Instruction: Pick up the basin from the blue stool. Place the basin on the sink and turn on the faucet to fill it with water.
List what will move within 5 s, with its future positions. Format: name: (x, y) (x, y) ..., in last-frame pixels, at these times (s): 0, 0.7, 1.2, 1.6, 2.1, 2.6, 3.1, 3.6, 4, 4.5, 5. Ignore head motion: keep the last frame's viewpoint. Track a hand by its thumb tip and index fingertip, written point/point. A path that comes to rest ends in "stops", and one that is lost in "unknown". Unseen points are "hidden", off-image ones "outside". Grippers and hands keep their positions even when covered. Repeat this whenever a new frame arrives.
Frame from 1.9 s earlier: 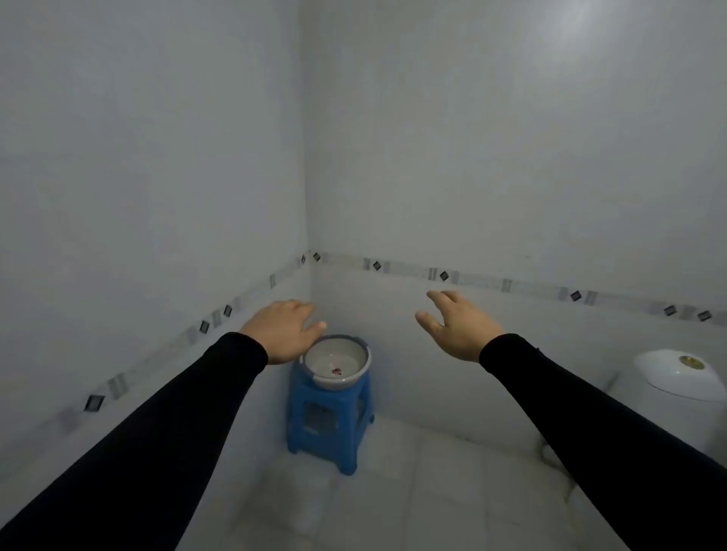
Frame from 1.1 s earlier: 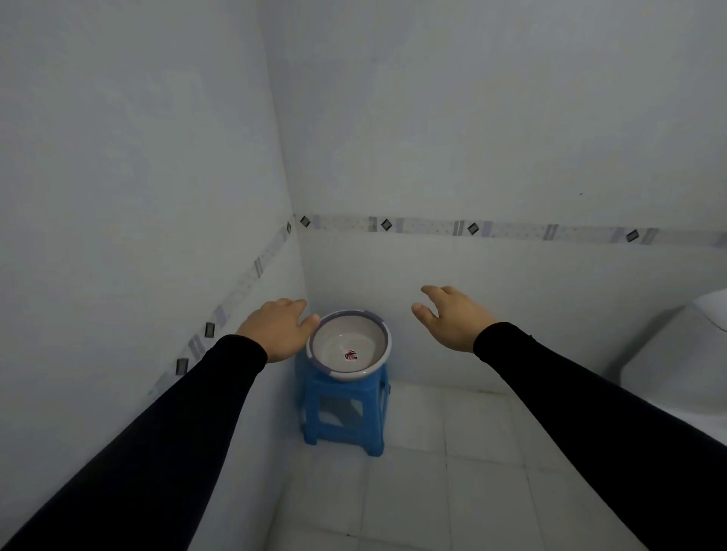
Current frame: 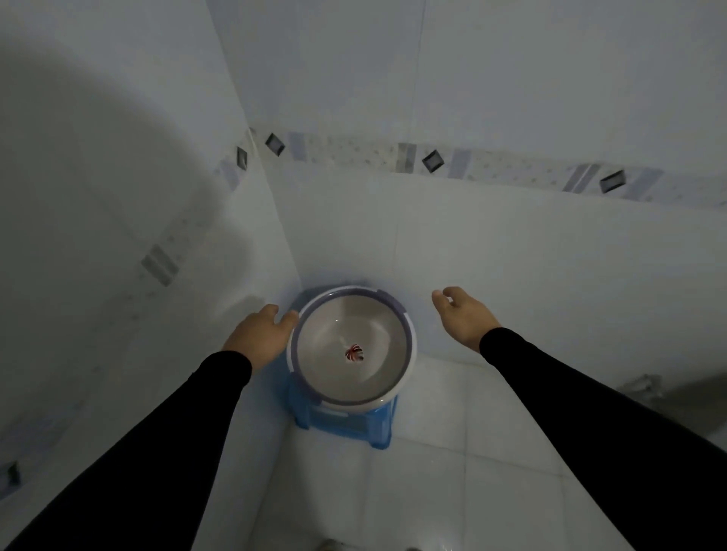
white plastic basin with purple rim: (352, 349) (352, 349) (352, 351) (353, 349) (382, 328) (476, 254) (718, 187) outside hidden hidden hidden
left hand: (293, 311)/(277, 308) (300, 336)/(290, 348) (301, 363)/(302, 369) (294, 353)/(295, 354) (317, 309)/(312, 314) (375, 192)/(378, 190) (556, 29)/(543, 36) outside unknown
right hand: (436, 290)/(444, 292) (407, 320)/(415, 328) (396, 305)/(400, 314) (403, 311)/(406, 322) (449, 295)/(456, 308) (595, 219)/(601, 247) outside unknown

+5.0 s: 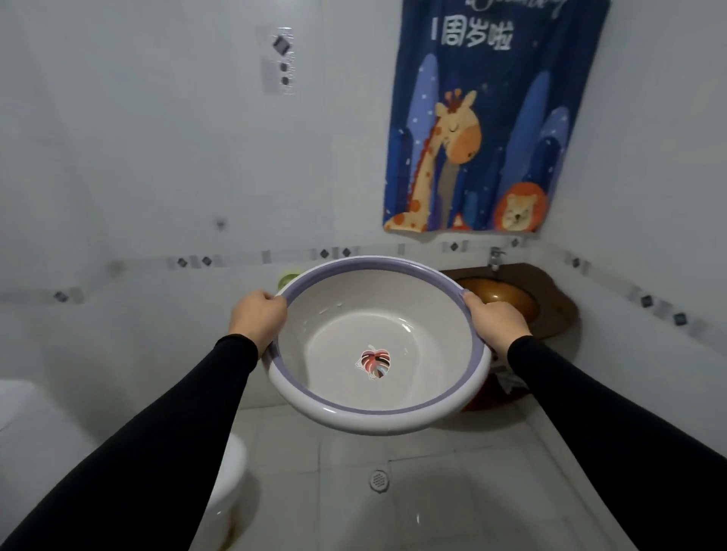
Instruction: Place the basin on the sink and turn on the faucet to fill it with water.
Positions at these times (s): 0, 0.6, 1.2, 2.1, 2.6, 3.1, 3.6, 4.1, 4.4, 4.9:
white plastic basin with purple rim: (377, 345) (478, 280) (519, 264) (499, 287) (491, 298) (490, 306) stops
left hand: (276, 305)/(277, 317) (415, 248)/(416, 253) (462, 244)/(457, 248) (459, 273)/(454, 275) (453, 287)/(451, 288) (449, 299)/(449, 298) (450, 297)/(448, 297) (455, 288)/(443, 287) stops
right hand: (467, 289)/(466, 326) (558, 258)/(560, 285) (575, 248)/(577, 262) (537, 277)/(539, 289) (527, 292)/(529, 299) (525, 300)/(529, 305) (523, 299)/(528, 306) (510, 250)/(502, 259) (504, 251)/(501, 255) (503, 244)/(501, 248)

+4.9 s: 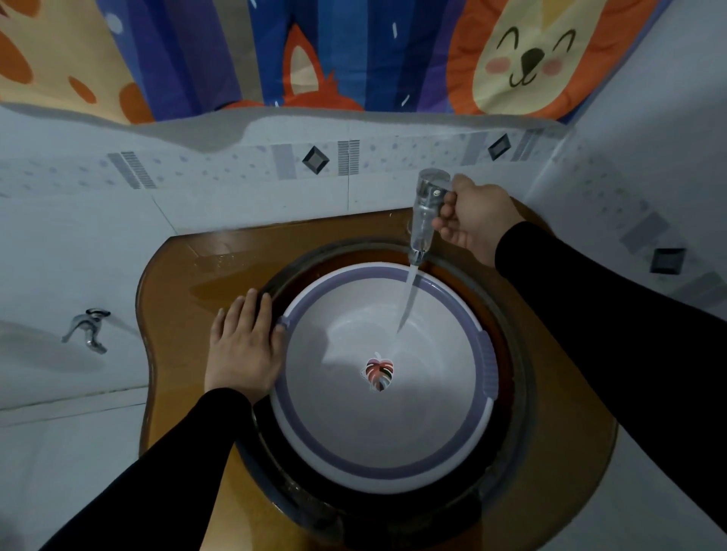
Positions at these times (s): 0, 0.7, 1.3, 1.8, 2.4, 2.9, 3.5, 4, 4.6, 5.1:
right hand: (455, 177)/(442, 198) (472, 256)/(473, 278) (486, 336)/(507, 311) stops

